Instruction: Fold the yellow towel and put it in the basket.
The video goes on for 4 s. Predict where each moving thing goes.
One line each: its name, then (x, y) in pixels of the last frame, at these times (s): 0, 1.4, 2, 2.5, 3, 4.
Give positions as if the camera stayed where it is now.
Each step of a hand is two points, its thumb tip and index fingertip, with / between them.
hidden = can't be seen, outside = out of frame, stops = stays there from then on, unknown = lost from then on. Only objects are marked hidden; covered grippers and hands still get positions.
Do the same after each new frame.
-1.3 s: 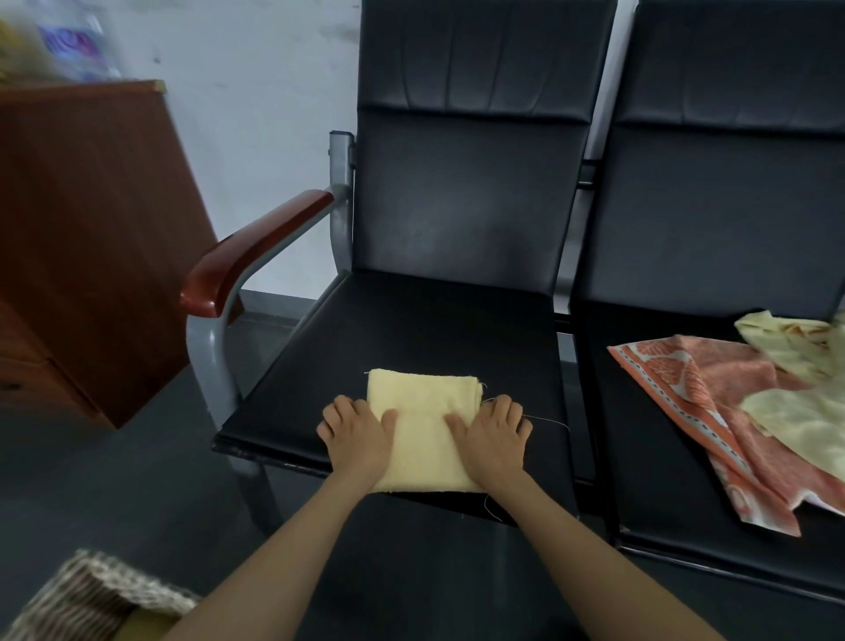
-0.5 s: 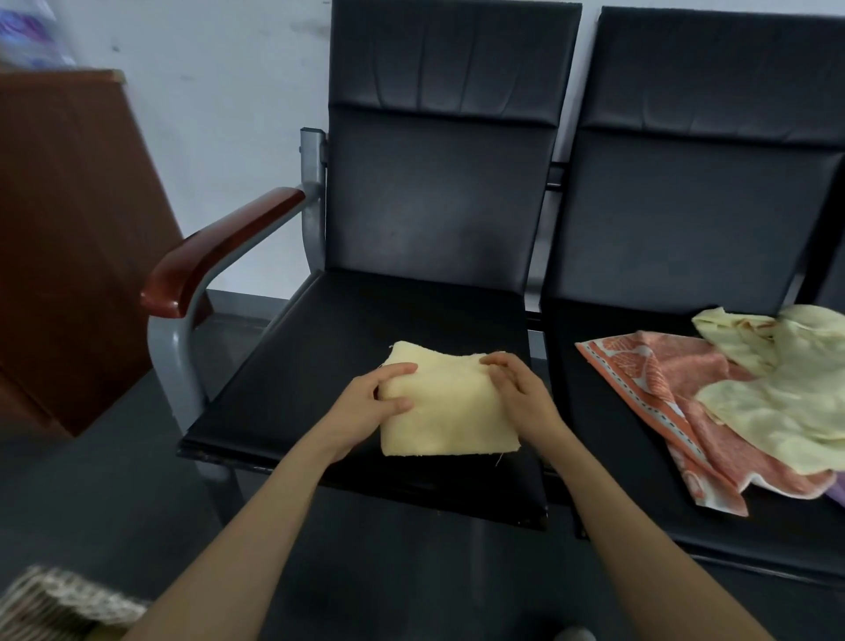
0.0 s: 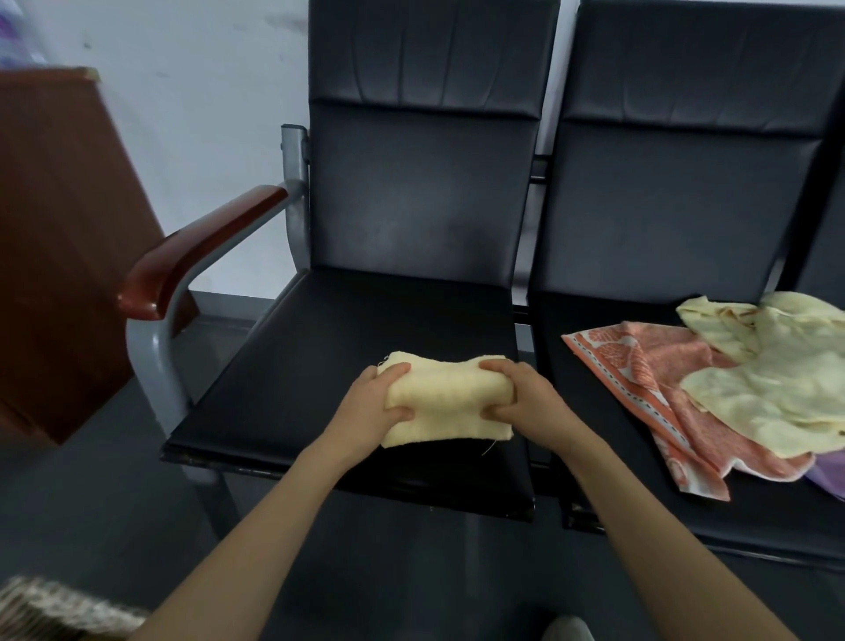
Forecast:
yellow towel: (446, 398) (441, 381) (294, 391) outside outside outside
left hand: (415, 406)/(408, 358) (389, 373)/(394, 365) (256, 408)/(256, 375) outside outside outside
right hand: (483, 410)/(478, 361) (488, 360)/(500, 338) (332, 399)/(330, 381) outside outside outside

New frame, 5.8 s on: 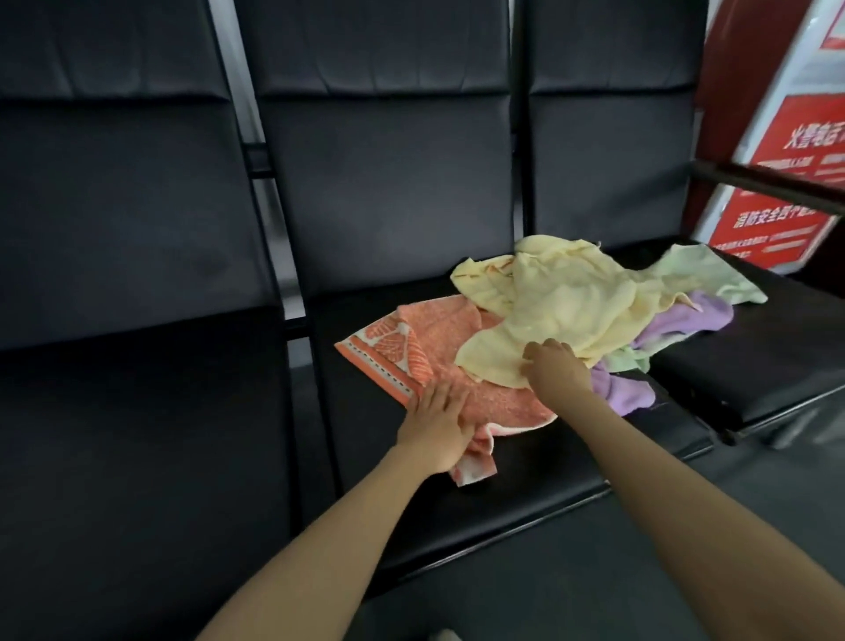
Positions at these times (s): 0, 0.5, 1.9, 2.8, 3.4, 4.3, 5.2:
yellow towel: (554, 311) (543, 316) (58, 631) (111, 568) outside outside outside
left hand: (473, 413)/(462, 379) (478, 375)/(478, 355) outside (49, 537)/(47, 557) (22, 574)/(25, 521) (19, 599)/(22, 602) outside
right hand: (531, 364)/(528, 349) (487, 353)/(481, 352) outside (344, 448)/(338, 417) (61, 471)/(44, 427) (163, 527)/(174, 482) (241, 439)/(235, 437)

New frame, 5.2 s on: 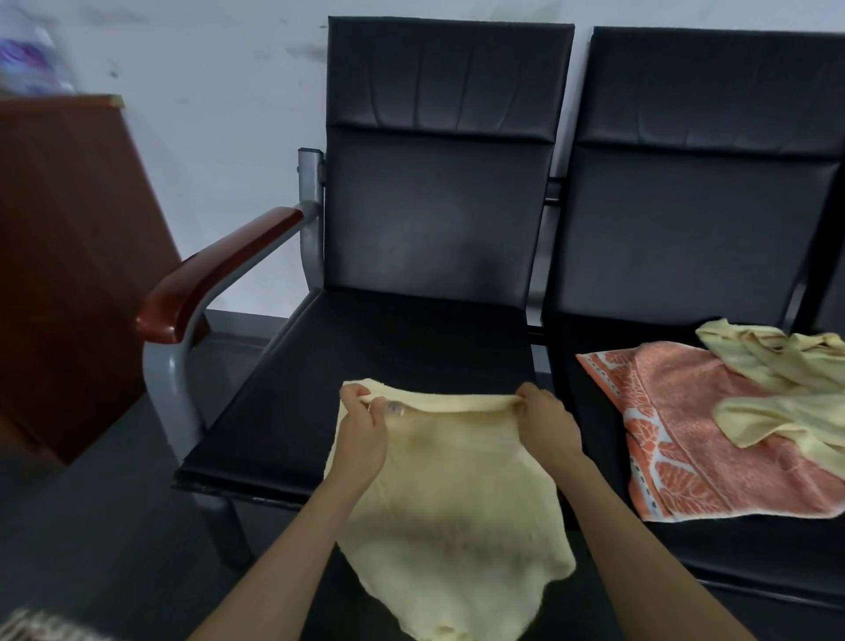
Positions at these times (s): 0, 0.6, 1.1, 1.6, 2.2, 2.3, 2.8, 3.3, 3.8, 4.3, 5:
yellow towel: (452, 496) (443, 489) (435, 464) (440, 454) (436, 447) (437, 447) (434, 438) (428, 433) (423, 396) (419, 379) (442, 373)
left hand: (377, 397)/(372, 397) (405, 435)/(393, 410) (412, 387)/(361, 351) (417, 406)/(400, 380) (389, 416)/(376, 414) (406, 428)/(381, 412) (406, 372)/(393, 374) (390, 370)/(386, 341) (377, 395)/(373, 362) (360, 443)/(354, 408) (315, 345)/(321, 346)
right hand: (529, 401)/(518, 398) (476, 433)/(475, 410) (449, 409)/(464, 380) (448, 365)/(458, 348) (483, 466)/(472, 409) (482, 456)/(471, 403) (471, 393)/(468, 383) (479, 378)/(474, 357) (480, 395)/(479, 362) (508, 422)/(488, 398) (573, 330)/(562, 328)

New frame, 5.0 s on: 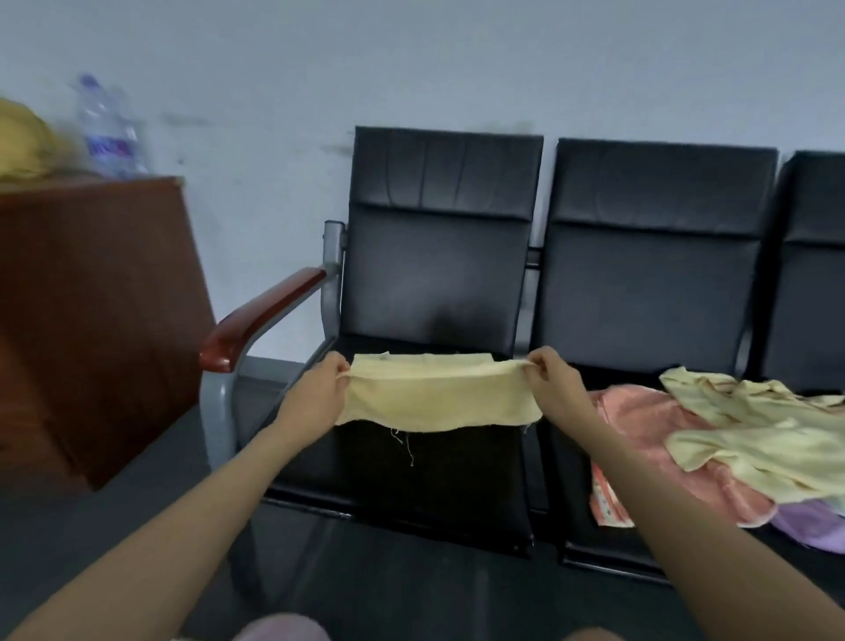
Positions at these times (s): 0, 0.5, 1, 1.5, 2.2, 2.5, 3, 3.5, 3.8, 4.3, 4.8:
yellow towel: (436, 394) (437, 450) (445, 455) (427, 428) (428, 439) (431, 424) (440, 464) (442, 469) (437, 471) (439, 469) (437, 463)
left hand: (344, 372)/(347, 372) (323, 342)/(334, 347) (359, 363)/(360, 370) (364, 340)/(364, 344) (367, 376)/(362, 371) (364, 349)/(358, 351) (354, 416)/(353, 422) (351, 441)/(344, 445) (344, 455)/(342, 454) (351, 452)/(345, 459) (345, 423)/(349, 421)
right hand: (531, 364)/(524, 363) (576, 340)/(567, 346) (538, 367)/(529, 369) (480, 342)/(477, 343) (482, 371)/(479, 364) (498, 365)/(491, 358) (533, 450)/(535, 442) (531, 460)/(522, 435) (526, 478)/(523, 472) (527, 452)/(536, 449) (555, 476)/(538, 464)

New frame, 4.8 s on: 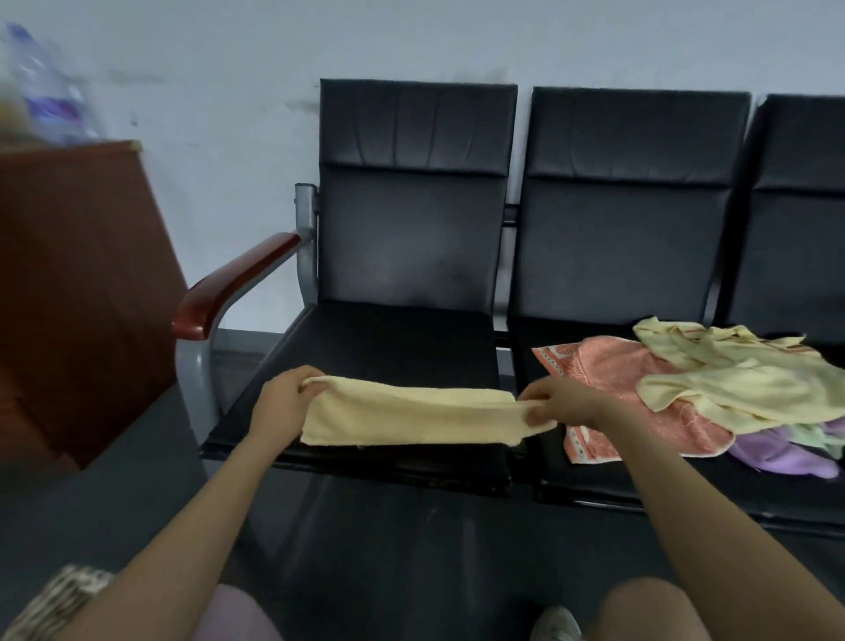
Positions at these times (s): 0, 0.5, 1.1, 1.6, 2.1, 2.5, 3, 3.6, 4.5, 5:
yellow towel: (416, 414) (438, 346) (424, 272) (414, 390) (424, 419) (427, 433) (389, 428) stops
left hand: (323, 381)/(328, 380) (259, 153)/(262, 158) (299, 173)/(303, 175) (307, 388)/(304, 395) (333, 352)/(335, 354) (349, 372)/(348, 368) (370, 410)/(360, 389) (315, 411)/(314, 395) (328, 372)/(340, 358) (404, 388)/(412, 371)
right hand: (529, 420)/(514, 410) (599, 165)/(627, 179) (566, 179)/(564, 183) (522, 385)/(528, 386) (519, 373)/(513, 377) (510, 400)/(510, 395) (400, 416)/(400, 396) (432, 407)/(439, 386) (427, 419)/(431, 397) (427, 400)/(419, 400)

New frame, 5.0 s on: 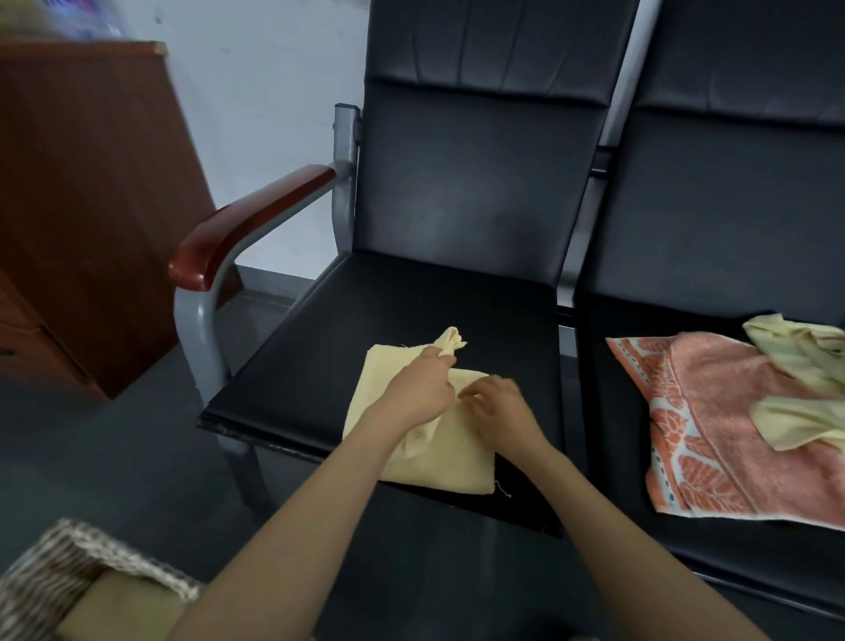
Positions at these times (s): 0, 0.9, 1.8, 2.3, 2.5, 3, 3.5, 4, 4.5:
yellow towel: (422, 423) (430, 418) (444, 425) (444, 425) (464, 428) (487, 417) (498, 412) (488, 412) (272, 405)
left hand: (441, 380)/(453, 355) (390, 375)/(387, 356) (411, 397)/(398, 364) (427, 398)/(397, 394) (437, 398)/(411, 397) (439, 380)/(463, 369) (455, 408)/(452, 348) (433, 392)/(421, 371) (251, 345)/(239, 337)
right hand: (468, 396)/(458, 392) (466, 378)/(474, 382) (451, 405)/(460, 374) (480, 404)/(529, 397) (486, 404)/(516, 392) (535, 369)/(517, 355) (519, 419)/(520, 361) (521, 395)/(527, 372) (377, 350)/(390, 308)

